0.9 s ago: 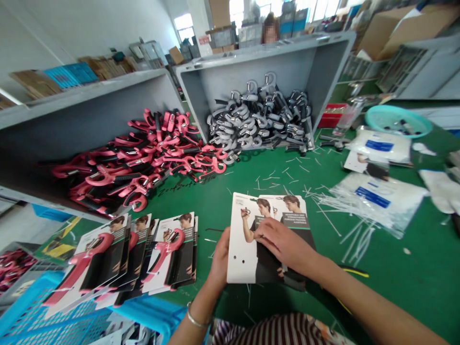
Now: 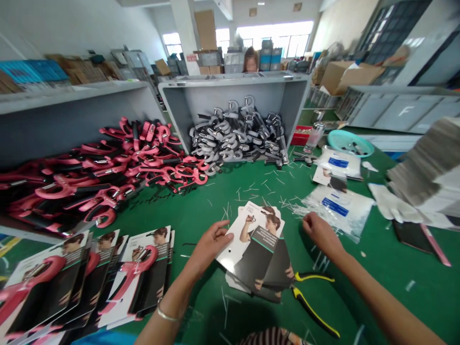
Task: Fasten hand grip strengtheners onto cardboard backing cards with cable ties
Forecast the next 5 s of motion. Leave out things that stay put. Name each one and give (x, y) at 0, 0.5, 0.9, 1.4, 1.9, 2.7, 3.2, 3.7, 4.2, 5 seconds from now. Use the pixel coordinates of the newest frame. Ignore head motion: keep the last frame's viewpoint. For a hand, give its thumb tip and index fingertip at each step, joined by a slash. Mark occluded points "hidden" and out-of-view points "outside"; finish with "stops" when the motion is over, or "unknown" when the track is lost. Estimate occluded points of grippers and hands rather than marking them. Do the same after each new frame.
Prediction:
printed cardboard backing card: (250, 245) (252, 247) (249, 249) (251, 245) (248, 245) (243, 240) (242, 241) (241, 240) (241, 244) (262, 251)
white cable tie: (300, 217) (257, 226) (248, 230) (239, 230) (231, 226) (229, 221) (226, 221) (224, 222) (221, 223) hidden
left hand: (234, 236)/(232, 225) (231, 241)/(234, 234) (231, 238)/(234, 230) (237, 235)/(240, 232) (224, 235)/(219, 228) (218, 243)/(219, 243) (223, 237)/(227, 235) (222, 231)/(221, 224) (216, 221)/(218, 217) (203, 219)/(205, 211)
right hand: (305, 222)/(304, 223) (264, 228)/(263, 229) (255, 229)/(255, 231) (243, 227)/(246, 231) (238, 220)/(236, 221) (234, 219)/(233, 221) (231, 219)/(228, 221) (228, 220)/(227, 222) (226, 225)/(227, 226) (302, 225)/(297, 224)

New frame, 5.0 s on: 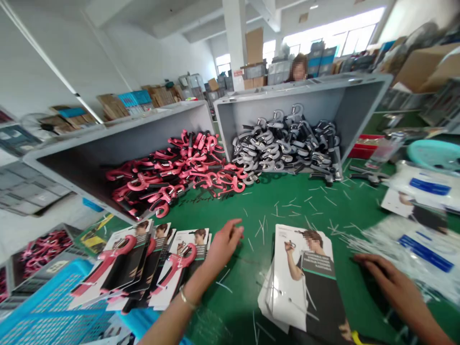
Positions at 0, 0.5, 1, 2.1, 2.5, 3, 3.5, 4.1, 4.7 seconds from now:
pink and black hand grip strengthener: hidden (235, 184) (236, 181) (305, 260) (306, 277) stops
left hand: (240, 231)/(242, 223) (233, 199)/(232, 198) (237, 190)/(242, 184) (280, 247)/(281, 232) (283, 257)/(290, 254) (307, 264)/(309, 264) (305, 266)/(307, 267) (308, 270)/(309, 271) (308, 270)/(307, 276)
right hand: (363, 267)/(354, 262) (349, 259)/(340, 257) (358, 264)/(349, 257) (332, 273)/(333, 282) (335, 300)/(333, 291) (317, 294)/(308, 291) (311, 278)/(309, 283) (310, 282)/(307, 287) (308, 277)/(306, 279)

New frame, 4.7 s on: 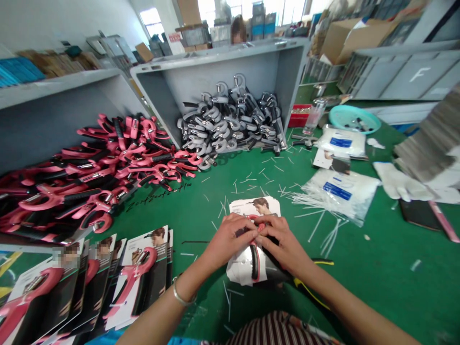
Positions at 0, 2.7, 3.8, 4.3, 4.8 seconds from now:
left hand: (257, 232)/(257, 237) (248, 273)/(252, 267) (245, 266)/(248, 268) (247, 269)/(250, 273) (251, 271)/(251, 278)
right hand: (258, 237)/(257, 240) (251, 272)/(255, 267) (253, 267)/(258, 270) (254, 269)/(258, 273) (253, 271)/(257, 272)

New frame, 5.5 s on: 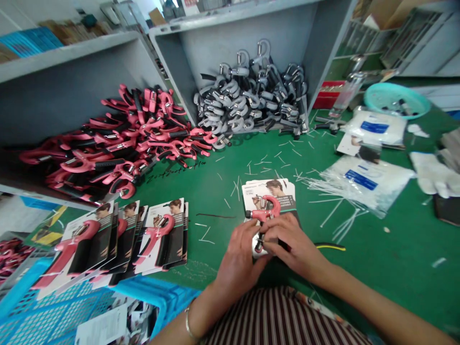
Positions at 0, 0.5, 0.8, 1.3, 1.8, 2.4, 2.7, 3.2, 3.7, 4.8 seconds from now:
printed cardboard backing card: (267, 220) (269, 218) (270, 217) (271, 220) (263, 216) (267, 221) (268, 231) (267, 203) (265, 209) (217, 185)
pink and black hand grip strengthener: (267, 215) (264, 212) (265, 214) (265, 214) (263, 212) (266, 218) (269, 227) (265, 206) (262, 210) (223, 191)
yellow and black pliers: (323, 249) (323, 249) (323, 249) (332, 261) (299, 250) (287, 236) (292, 240) (291, 231) (286, 235) (256, 229)
left hand: (264, 249)/(262, 228) (248, 235)/(249, 225) (256, 236)/(244, 211) (255, 226)/(250, 217) (253, 222)/(248, 213) (255, 219)/(254, 213) (259, 225)/(256, 216) (254, 217)/(242, 200) (249, 219)/(242, 205) (220, 207)/(212, 203)
right hand: (266, 243)/(265, 246) (267, 242)/(264, 246) (311, 268)/(315, 238) (343, 274)/(336, 266) (313, 262)/(298, 261) (292, 243)/(296, 255) (301, 249)/(295, 247) (302, 241)/(287, 241) (294, 244)/(294, 255) (259, 239)/(259, 218)

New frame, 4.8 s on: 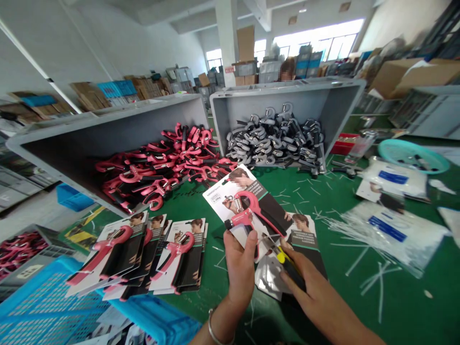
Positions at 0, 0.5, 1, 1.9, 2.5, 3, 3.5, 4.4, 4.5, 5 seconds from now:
printed cardboard backing card: (246, 211) (232, 223) (175, 244) stops
printed cardboard backing card: (296, 241) (296, 241) (296, 241) (280, 243) (263, 246) (260, 245) (261, 242) (266, 240) (266, 243) (266, 228)
pink and black hand grip strengthener: (249, 217) (230, 220) (169, 244) stops
yellow and black pliers: (283, 260) (312, 286) (337, 282) stops
white cable tie: hidden hidden hidden (406, 285) (276, 224) (271, 235) (272, 234) (283, 238) (270, 236) (272, 234)
left hand: (250, 231)/(242, 227) (219, 231)/(219, 231) (219, 247)/(218, 235) (268, 240)/(258, 229) (250, 242)/(250, 235) (251, 243)/(252, 237) (254, 239)/(253, 231) (260, 233)/(260, 227) (265, 249)/(264, 247) (265, 241)/(265, 236)
right hand: (283, 272)/(281, 250) (313, 292)/(300, 281) (338, 286)/(336, 268) (427, 303)/(429, 307) (276, 223)/(275, 225) (273, 233)/(269, 231) (278, 234)/(272, 231) (280, 237)/(273, 232) (274, 240)/(267, 239) (274, 232)/(269, 231)

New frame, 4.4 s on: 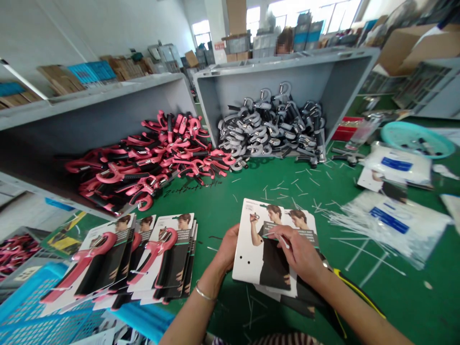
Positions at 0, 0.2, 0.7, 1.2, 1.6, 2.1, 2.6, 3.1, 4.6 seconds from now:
printed cardboard backing card: (263, 244) (264, 248) (264, 229) (271, 232) (270, 249) (267, 251) (264, 243) (265, 251) (290, 240)
white cable tie: (281, 239) (268, 237) (270, 235) (271, 233) (273, 232) (273, 231) (265, 238) (272, 238) hidden
left hand: (256, 233)/(256, 226) (262, 251)/(261, 247) (262, 242)/(262, 235) (260, 252)/(271, 243) (261, 251)/(266, 250) (262, 254)/(266, 256) (255, 248)/(257, 247) (241, 239)/(244, 232) (276, 251)/(270, 241)
right hand: (278, 237)/(270, 232) (272, 241)/(264, 240) (271, 232)/(266, 230) (278, 233)/(274, 229) (273, 233)/(271, 234) (273, 234)/(271, 234) (269, 248)/(268, 239) (272, 238)/(274, 242) (355, 207)/(350, 207)

